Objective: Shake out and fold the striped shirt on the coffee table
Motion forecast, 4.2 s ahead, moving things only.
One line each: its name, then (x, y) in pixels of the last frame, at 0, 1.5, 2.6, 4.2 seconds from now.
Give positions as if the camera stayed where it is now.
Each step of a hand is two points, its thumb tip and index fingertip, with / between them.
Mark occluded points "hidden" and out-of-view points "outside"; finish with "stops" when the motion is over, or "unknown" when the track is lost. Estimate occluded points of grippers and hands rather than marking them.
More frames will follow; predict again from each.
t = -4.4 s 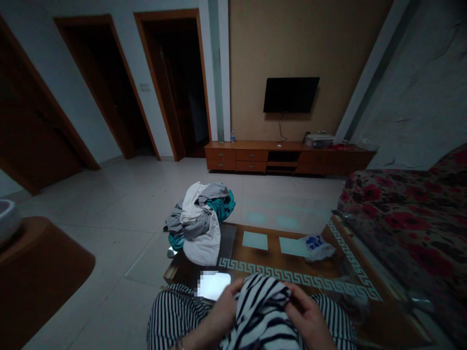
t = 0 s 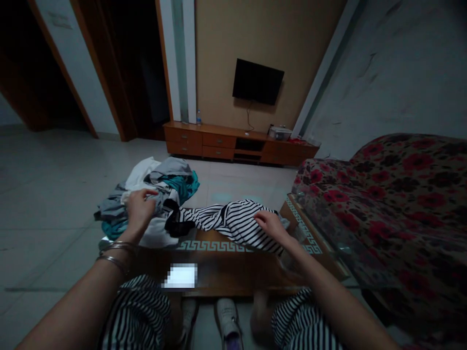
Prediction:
black-and-white striped shirt: (235, 222) (232, 228) (234, 231) (238, 232)
right hand: (255, 222)/(251, 222) (280, 219)/(275, 218) (262, 211)/(261, 211) (240, 230)/(240, 229)

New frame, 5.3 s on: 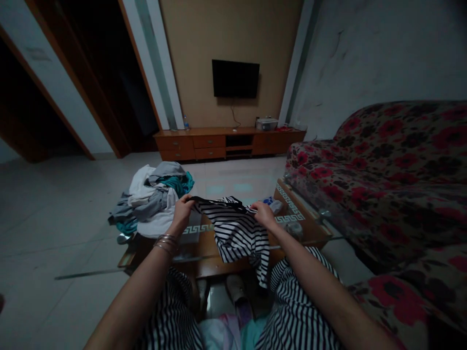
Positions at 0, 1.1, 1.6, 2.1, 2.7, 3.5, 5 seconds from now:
black-and-white striped shirt: (237, 229) (241, 260) (269, 218) (302, 108) (226, 194) (223, 197) (254, 216)
left hand: (195, 202)/(193, 203) (116, 163)/(134, 165) (165, 185)/(166, 184) (224, 74)/(225, 79) (191, 189)/(196, 186) (205, 239)/(209, 232) (271, 186)/(275, 187)
right hand: (254, 213)/(251, 211) (363, 104)/(332, 129) unknown

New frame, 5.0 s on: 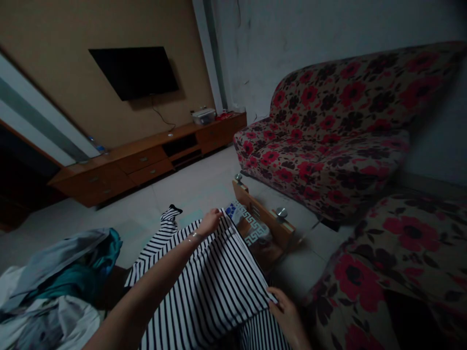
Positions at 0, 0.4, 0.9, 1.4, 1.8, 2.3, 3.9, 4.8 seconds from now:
black-and-white striped shirt: (204, 287) (211, 283) (206, 285) (191, 290) (171, 306) outside (200, 266) (209, 262)
left hand: (218, 221)/(224, 218) (229, 212)/(229, 214) (223, 213)/(225, 213) (205, 201)/(204, 200) (138, 205)/(137, 202) outside (203, 201)/(201, 201) (175, 212)/(171, 211)
right hand: (270, 303)/(266, 292) (274, 302)/(270, 296) (272, 302)/(268, 291) (271, 309)/(274, 311) (267, 304)/(269, 307) unknown

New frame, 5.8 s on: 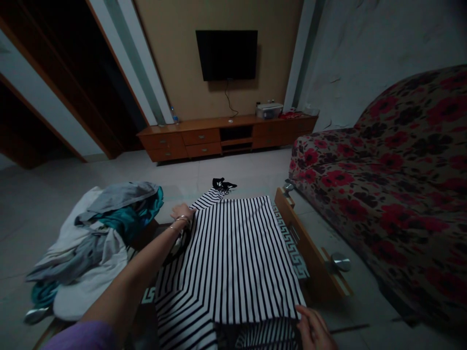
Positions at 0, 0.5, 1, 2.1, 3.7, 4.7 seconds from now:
black-and-white striped shirt: (230, 261) (214, 256) (211, 259) (178, 300) (170, 300) (191, 311)
left hand: (194, 208)/(189, 208) (179, 212)/(175, 206) (161, 275)/(168, 255) outside (131, 321)/(141, 289) outside
right hand: (301, 315)/(296, 309) (293, 303)/(289, 292) (277, 317)/(271, 303) outside outside outside

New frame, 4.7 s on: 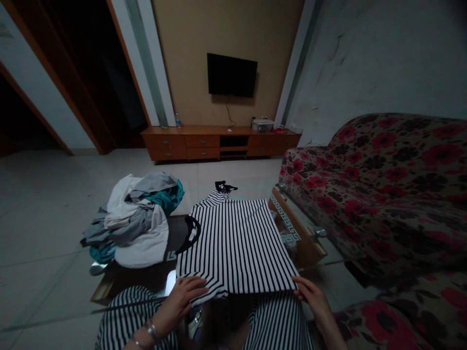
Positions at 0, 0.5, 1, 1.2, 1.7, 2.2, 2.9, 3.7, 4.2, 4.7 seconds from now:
black-and-white striped shirt: (233, 248) (240, 265) (238, 237) (238, 237) (234, 234) (233, 237) (236, 240) (234, 245) (235, 245) (236, 240)
left hand: (192, 304)/(209, 292) (205, 311)/(215, 319) unknown
right hand: (298, 283)/(293, 278) (315, 293)/(311, 288) (276, 212)/(274, 217) (275, 214)/(272, 217) (272, 215)/(269, 212) (266, 214)/(267, 213) (271, 217)/(274, 217) (276, 237)/(278, 231) (275, 236)/(278, 230) (279, 235)/(282, 236)

